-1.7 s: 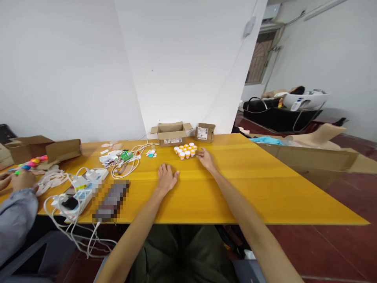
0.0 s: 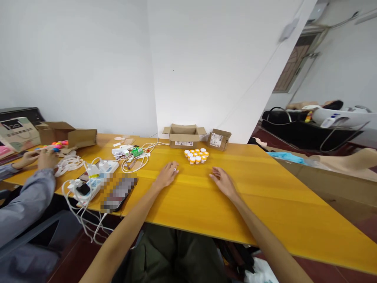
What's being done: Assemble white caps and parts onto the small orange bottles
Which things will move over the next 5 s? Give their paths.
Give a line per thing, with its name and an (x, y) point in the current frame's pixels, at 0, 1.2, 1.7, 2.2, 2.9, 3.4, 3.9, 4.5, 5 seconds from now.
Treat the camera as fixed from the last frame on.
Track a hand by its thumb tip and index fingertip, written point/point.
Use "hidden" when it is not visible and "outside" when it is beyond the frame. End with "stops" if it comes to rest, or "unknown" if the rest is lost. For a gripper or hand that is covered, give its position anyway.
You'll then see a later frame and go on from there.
left hand: (177, 171)/(180, 167) (179, 180)/(181, 167) (176, 175)/(180, 169) (171, 174)/(175, 173) (171, 172)/(173, 173) (173, 173)/(173, 173) (172, 171)/(173, 172) (172, 172)/(174, 170) (173, 178)/(169, 176)
right hand: (208, 174)/(209, 169) (188, 175)/(188, 172) (184, 176)/(182, 172) (186, 178)/(182, 177) (182, 180)/(180, 182) (186, 177)/(184, 179) (183, 179)/(177, 176) (182, 179)/(176, 177) (188, 174)/(184, 172)

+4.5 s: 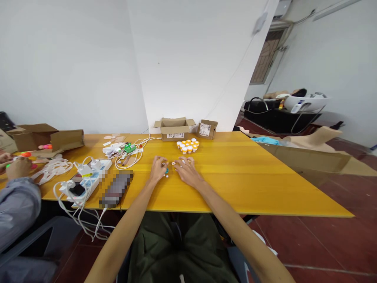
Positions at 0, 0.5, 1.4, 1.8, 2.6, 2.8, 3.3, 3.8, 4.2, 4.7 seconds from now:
teal round plastic part: (167, 171) (164, 168) (170, 167) (178, 175) (178, 175) (180, 173) (181, 172) (181, 172) (182, 172) (180, 168)
left hand: (166, 164)/(168, 162) (168, 169)/(164, 168) (172, 168)/(173, 166) (181, 179)/(183, 172) (166, 164)/(170, 164) (172, 169)/(177, 166) (173, 169)/(176, 168) (171, 168)/(172, 169) (181, 176)/(181, 172) (180, 171)/(181, 169)
right hand: (177, 169)/(171, 168) (182, 164)/(178, 163) (190, 163)/(186, 159) (192, 165)/(189, 159) (180, 177)/(177, 177) (181, 173)/(179, 173) (179, 172)/(179, 167) (179, 174)/(180, 169) (187, 172)/(181, 165) (188, 174)/(181, 171)

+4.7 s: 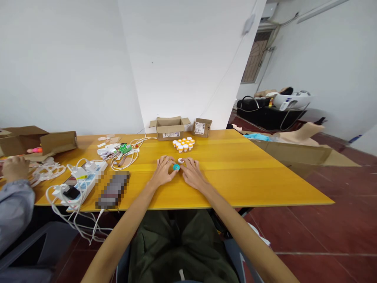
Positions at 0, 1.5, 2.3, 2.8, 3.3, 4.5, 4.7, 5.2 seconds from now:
left hand: (177, 170)/(177, 168) (177, 175)/(180, 170) (157, 162)/(162, 159) (160, 165)/(165, 164) (156, 162)/(161, 161) (159, 168)/(163, 166) (158, 173)/(161, 172) (160, 175)/(162, 177)
right hand: (185, 172)/(178, 169) (182, 172)/(175, 172) (181, 171)/(176, 172) (179, 171)/(175, 173) (166, 178)/(165, 178) (181, 180)/(180, 184) (185, 177)/(184, 182) (186, 174)/(185, 178)

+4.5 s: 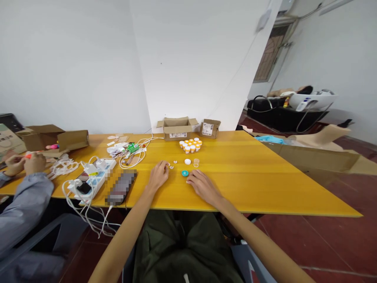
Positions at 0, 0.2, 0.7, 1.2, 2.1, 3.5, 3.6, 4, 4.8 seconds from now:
tiny white plastic peg: (167, 174) (167, 174) (168, 174) (171, 175) (182, 171) hidden hidden hidden hidden
left hand: (165, 168)/(169, 166) (165, 172)/(168, 171) (167, 175)/(169, 176) (170, 176)/(170, 178) (181, 171)/(182, 174) (185, 176)/(185, 173) (185, 176)/(185, 174) (187, 178)/(188, 176) (187, 179)/(188, 176)
right hand: (187, 180)/(186, 184) (192, 178)/(190, 182) (193, 174)/(192, 179) stops

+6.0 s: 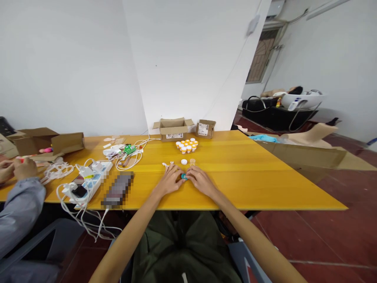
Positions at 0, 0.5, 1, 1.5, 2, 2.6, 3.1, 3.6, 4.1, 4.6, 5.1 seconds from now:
left hand: (185, 180)/(185, 177) (184, 179)/(186, 177) (184, 179)/(186, 177) (184, 179)/(185, 176) (184, 179)/(186, 176) (170, 174)/(174, 170) (173, 174)/(176, 177) (177, 174)/(178, 176) (180, 175)/(182, 177) stops
right hand: (186, 175)/(184, 179) (186, 176)/(184, 179) (187, 176)/(185, 180) (188, 175)/(184, 180) (189, 178)/(183, 180) (190, 177)/(184, 177) (187, 178)/(181, 175) (184, 179)/(181, 176) (183, 181)/(178, 174) stops

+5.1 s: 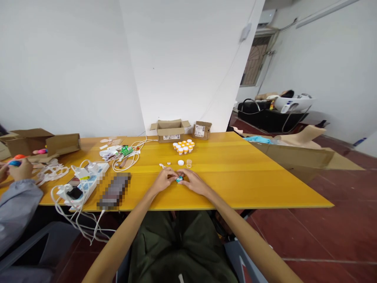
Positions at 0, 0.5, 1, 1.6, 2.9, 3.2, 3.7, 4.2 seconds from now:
right hand: (178, 182)/(175, 175) (178, 182)/(175, 176) (179, 182)/(175, 176) (178, 182)/(175, 177) (181, 178)/(180, 181) stops

